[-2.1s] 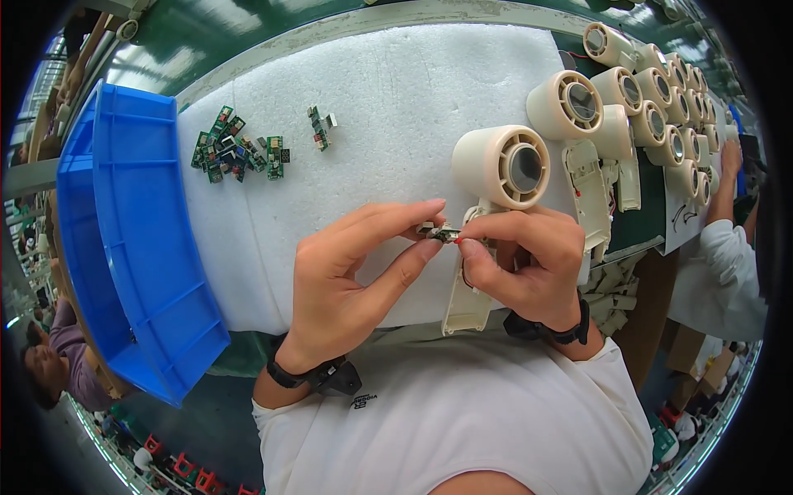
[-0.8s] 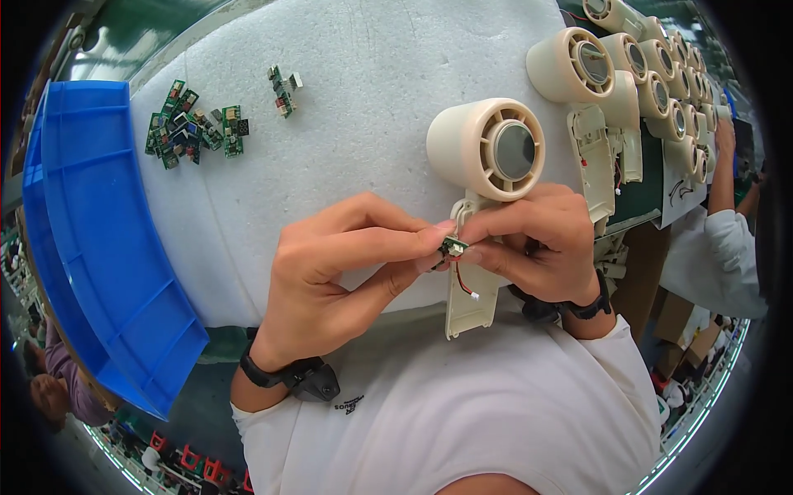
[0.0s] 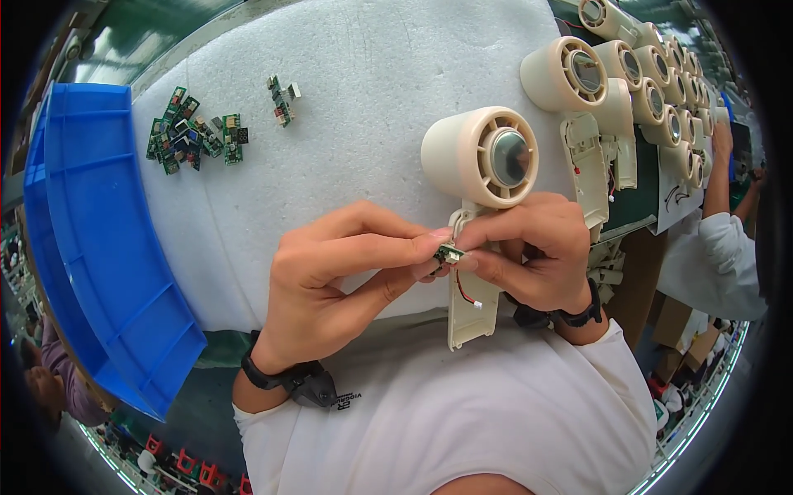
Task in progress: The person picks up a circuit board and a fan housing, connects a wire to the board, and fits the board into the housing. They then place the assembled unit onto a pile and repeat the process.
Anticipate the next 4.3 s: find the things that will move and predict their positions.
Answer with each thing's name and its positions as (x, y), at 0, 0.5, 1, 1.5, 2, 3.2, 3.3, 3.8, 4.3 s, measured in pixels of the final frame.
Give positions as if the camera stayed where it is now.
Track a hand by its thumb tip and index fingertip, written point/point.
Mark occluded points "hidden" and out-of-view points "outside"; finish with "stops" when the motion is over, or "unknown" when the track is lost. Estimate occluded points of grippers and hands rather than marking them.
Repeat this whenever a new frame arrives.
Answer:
cream handheld fan housing: (480, 192) (463, 189) (472, 182) (471, 180) (469, 185) (457, 167) stops
small green circuit board: (449, 254) (433, 239) (446, 223) (438, 215) (439, 219) (437, 232) (427, 231) (412, 212) outside
left hand: (407, 267)/(435, 242) (404, 254)/(430, 221) (409, 244)/(433, 213) (411, 242)/(431, 202) (410, 243)/(431, 208) (396, 253)/(423, 230) (388, 253)/(410, 230) (379, 239)/(396, 211) (306, 114)/(297, 82)
right hand: (458, 261)/(459, 241) (454, 256)/(454, 233) (451, 290)/(443, 279) (469, 299)/(440, 292) (465, 285)/(433, 284) (461, 239)/(472, 218) (450, 238)/(463, 208) (430, 238)/(439, 197) (473, 160)/(410, 52)

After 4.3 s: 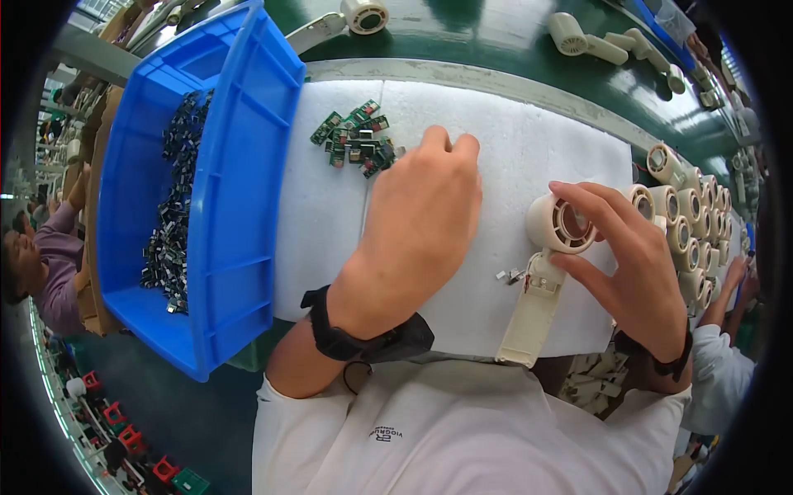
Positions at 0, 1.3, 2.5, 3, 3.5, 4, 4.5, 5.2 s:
cream handheld fan housing: (549, 257) outside stops
cream handheld fan housing: (347, 21) (569, 160) (555, 202) (550, 209) (528, 248) (551, 239) (549, 229) (551, 227)
small green circuit board: hidden (530, 304) (514, 298) (508, 213) (512, 241) (505, 249) (509, 234) (512, 235)
left hand: (467, 178)/(467, 152) (526, 319)/(555, 300) (511, 320)/(542, 300) (506, 237)/(526, 199) (508, 262)/(534, 225) (503, 266)/(522, 237) (493, 247)/(525, 218) (494, 250)/(523, 217)
right hand: (568, 252)/(562, 174) (616, 152)/(579, 96) (515, 236)/(516, 218) (527, 242)/(524, 225) (499, 285)/(501, 270) (520, 270)/(523, 254) (522, 263)/(523, 245) (532, 255)/(533, 242)

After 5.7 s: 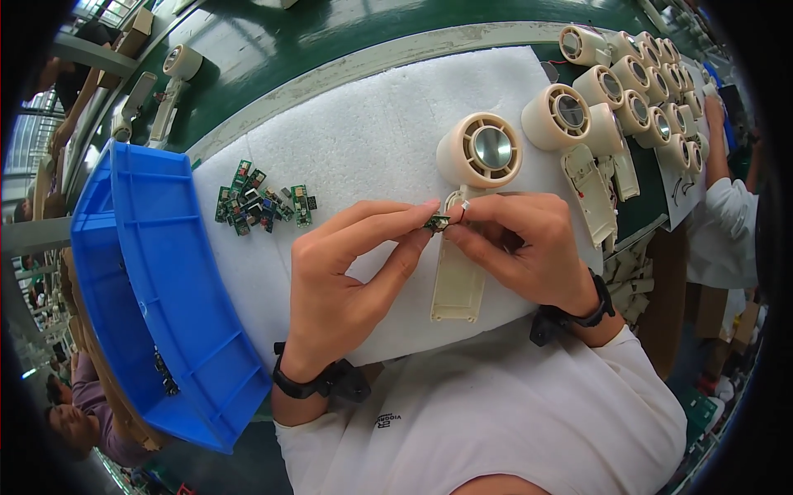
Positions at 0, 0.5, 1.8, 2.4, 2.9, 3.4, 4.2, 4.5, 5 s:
cream handheld fan housing: (472, 186) (478, 198) (469, 210) (466, 206) stops
small green circuit board: (436, 223) (441, 245) (443, 261) (441, 253) (447, 250) (440, 244) (456, 256) stops
left hand: (412, 242)/(432, 203) (423, 269)/(440, 222) (415, 282)/(440, 241) (427, 279)/(447, 232) (429, 274)/(446, 231) (429, 260)/(442, 218) (419, 278)/(446, 240) (419, 285)/(447, 246) (420, 277)/(451, 241)
right hand: (457, 232)/(453, 214) (457, 255)/(463, 235) (450, 276)/(464, 253) (454, 269)/(466, 248) (460, 266)/(470, 247) (468, 255)/(460, 239) (465, 261)/(469, 246) (462, 267)/(466, 249) (459, 263)/(457, 240)

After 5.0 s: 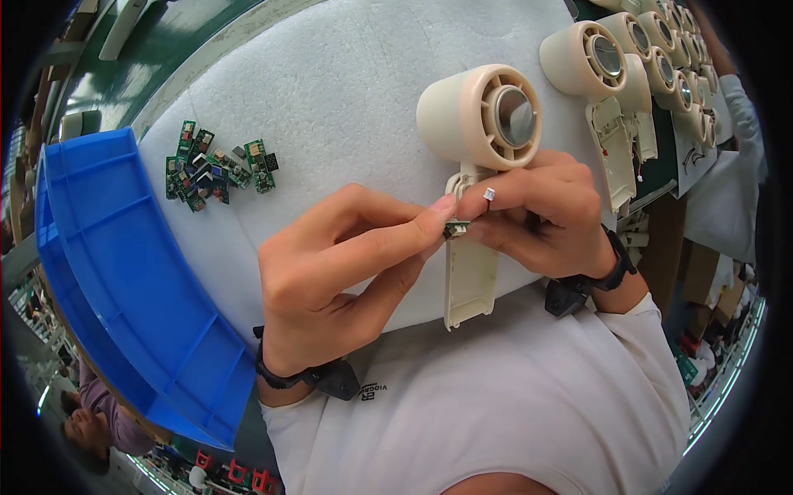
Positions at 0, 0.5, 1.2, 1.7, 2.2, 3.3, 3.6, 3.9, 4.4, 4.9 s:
cream handheld fan housing: (477, 161) (480, 147) (484, 172) (479, 178) (485, 169) (485, 161) (485, 161) (485, 161) outside outside
small green circuit board: (455, 229) (438, 200) (442, 210) (437, 206) (439, 203) (461, 187) (449, 183) (446, 242) outside hidden
left hand: (414, 248)/(456, 210) (419, 226)/(433, 165) (428, 223)/(444, 176) (428, 220)/(440, 170) (421, 220)/(439, 173) (423, 215)/(459, 181) (419, 219)/(445, 181) (360, 202)/(343, 155) (315, 172)/(310, 142) (348, 172)/(352, 142)
right hand: (461, 229)/(461, 204) (481, 206)/(466, 179) (478, 247)/(465, 237) (477, 269)/(459, 257) (481, 243)/(475, 228) (472, 205)/(475, 192) (466, 203)/(467, 189) (496, 169)/(479, 94) outside (115, 37)/(116, 8)

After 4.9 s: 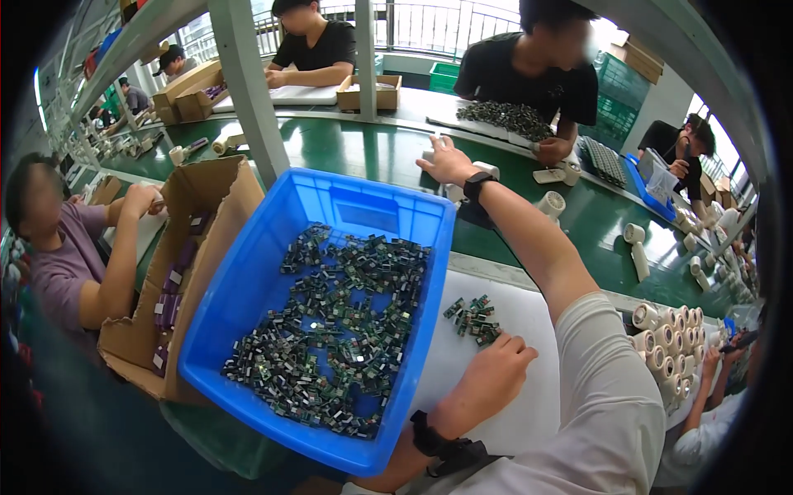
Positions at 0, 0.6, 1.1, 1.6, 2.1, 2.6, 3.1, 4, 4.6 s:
cream handheld fan housing: (470, 159) (523, 164) (573, 386) (582, 380) (580, 370) (584, 368) (572, 371) (583, 371) (584, 377)
small green circuit board: hidden hidden (509, 366) (503, 363) (513, 373) (548, 404) (575, 377) (571, 370) (577, 378)
left hand: (521, 368)/(533, 357) (518, 369)/(530, 356) (498, 372)/(508, 357) (493, 375)/(505, 354) (517, 380)/(524, 364) (544, 412)/(557, 404) (578, 381)/(583, 367) (563, 378)/(573, 361) (557, 385)/(577, 370)
right hand: (421, 165)/(431, 145) (540, 211)/(530, 159) (590, 407)/(595, 383) (589, 394)/(601, 364) (575, 398)/(580, 375) (570, 389)/(570, 379) (561, 393)/(561, 382) (576, 383)/(578, 374) (577, 391)/(579, 383)

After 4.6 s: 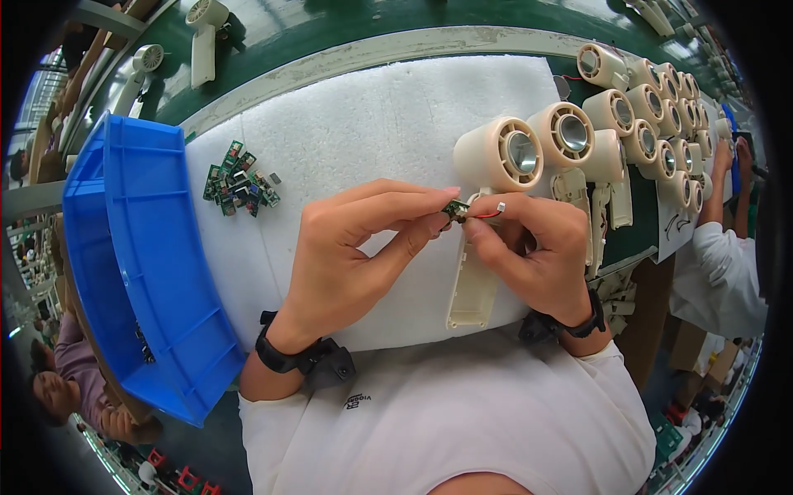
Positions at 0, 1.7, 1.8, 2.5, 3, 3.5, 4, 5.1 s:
cream handheld fan housing: (491, 192) (484, 186) (483, 187) (482, 187) (484, 188) (488, 191) (486, 187) (437, 115)
small green circuit board: (455, 212) (443, 211) (442, 211) (453, 210) (460, 216) (468, 209) (467, 198) (417, 163)
left hand: (421, 230)/(449, 195) (428, 225)/(446, 190) (430, 225)/(446, 191) (432, 226)/(456, 192) (427, 228)/(458, 202) (431, 222)/(465, 198) (440, 221)/(469, 197) (303, 174)/(294, 157)
right hand: (471, 229)/(470, 216) (475, 250)/(460, 233) (478, 250)/(462, 235) (486, 225)/(485, 213) (485, 231)/(478, 217) (488, 212)/(494, 169) (478, 206)/(491, 160) (443, 99)/(381, 37)

